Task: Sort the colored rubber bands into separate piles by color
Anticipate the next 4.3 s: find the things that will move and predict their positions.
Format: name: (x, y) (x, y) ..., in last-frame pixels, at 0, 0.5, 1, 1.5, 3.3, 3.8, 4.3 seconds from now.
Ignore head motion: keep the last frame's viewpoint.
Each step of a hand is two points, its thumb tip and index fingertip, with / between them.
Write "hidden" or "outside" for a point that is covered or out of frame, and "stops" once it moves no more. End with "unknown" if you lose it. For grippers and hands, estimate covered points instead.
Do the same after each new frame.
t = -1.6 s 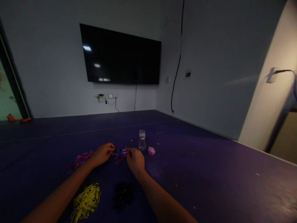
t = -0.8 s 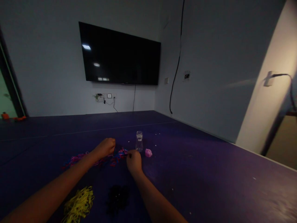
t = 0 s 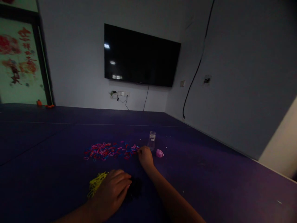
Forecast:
pink rubber band: hidden hidden hidden hidden (131, 165) (130, 176) (128, 175)
left hand: (128, 185)/(134, 185) (132, 204)/(132, 208) (134, 214)/(132, 216) (132, 211)/(137, 217) (127, 214)/(134, 212) (127, 214)/(135, 212) (123, 195)/(131, 192)
right hand: (140, 152)/(137, 153) (141, 148)/(139, 150) (136, 151)/(133, 153) (138, 151)/(136, 153) (130, 163)/(130, 163) (135, 156)/(135, 160) (129, 177)/(128, 177)

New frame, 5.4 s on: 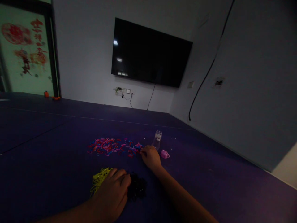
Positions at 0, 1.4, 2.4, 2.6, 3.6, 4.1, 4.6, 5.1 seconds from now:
left hand: (124, 190)/(132, 187) (128, 192)/(133, 190) (129, 191)/(133, 191) (129, 192)/(133, 191) (129, 189)/(132, 191) stops
right hand: (143, 152)/(141, 153) (145, 147)/(140, 146) (140, 148)/(134, 148) (140, 150)/(133, 149) (141, 148)/(135, 147) (141, 149)/(135, 149) (141, 150)/(136, 150) (143, 147)/(138, 146)

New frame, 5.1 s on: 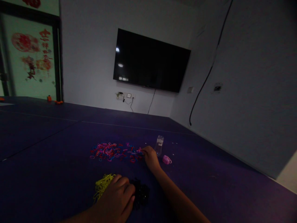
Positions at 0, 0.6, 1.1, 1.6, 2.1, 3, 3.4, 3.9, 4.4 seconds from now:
left hand: (133, 196)/(134, 199) (133, 196)/(134, 199) (133, 190)/(134, 192) (135, 197)/(137, 191) outside outside/(131, 207) outside/(130, 212) outside outside
right hand: (144, 152)/(139, 151) (142, 155)/(136, 154) (141, 169)/(137, 166) (148, 157)/(145, 158) (144, 155)/(142, 155) (155, 188)/(144, 182) (156, 195)/(143, 185) (153, 212)/(146, 216) (154, 209)/(148, 215)

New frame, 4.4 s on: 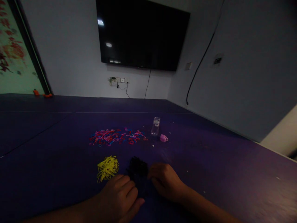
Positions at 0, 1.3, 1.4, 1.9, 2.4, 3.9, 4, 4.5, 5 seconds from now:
left hand: (141, 200)/(135, 200) (142, 194)/(137, 185) (142, 193)/(137, 184) (145, 205)/(140, 193) (147, 209)/(142, 197) (138, 216)/(127, 222) (138, 221)/outside (158, 217)/(148, 217) (159, 209)/(145, 208)
right hand: (153, 178)/(148, 182) (152, 180)/(141, 181) (152, 179)/(142, 179) (154, 177)/(145, 179) (153, 179)/(146, 181) (162, 159)/(162, 165) (163, 157)/(163, 162) (162, 153)/(162, 158) (160, 151)/(155, 151)

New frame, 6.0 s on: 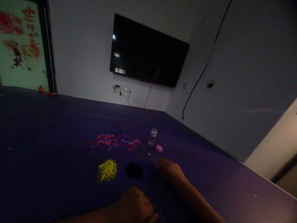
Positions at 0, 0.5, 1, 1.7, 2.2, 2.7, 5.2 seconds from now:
left hand: (155, 218)/(145, 217) (153, 217)/(145, 216) (154, 217)/(146, 214) (151, 204)/(145, 205) (153, 205)/(147, 205) (115, 139)/(115, 141) (112, 143)/(116, 141)
right hand: (159, 165)/(158, 167) (157, 167)/(156, 169) (159, 166)/(157, 168) (139, 145)/(136, 146) (137, 146)/(135, 145) (137, 144)/(134, 143) (141, 136)/(138, 136)

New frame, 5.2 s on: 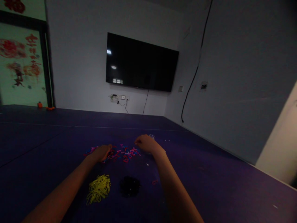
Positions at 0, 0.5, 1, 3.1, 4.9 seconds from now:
small bunch of red rubber bands: hidden (124, 138) (127, 143) (156, 180) (156, 180)
left hand: (108, 155)/(112, 152) (121, 143)/(124, 137) (121, 141)/(129, 136) unknown
right hand: (137, 145)/(134, 146) (126, 140)/(123, 138) (127, 138)/(123, 140) (136, 141)/(139, 148) (138, 140)/(140, 146)

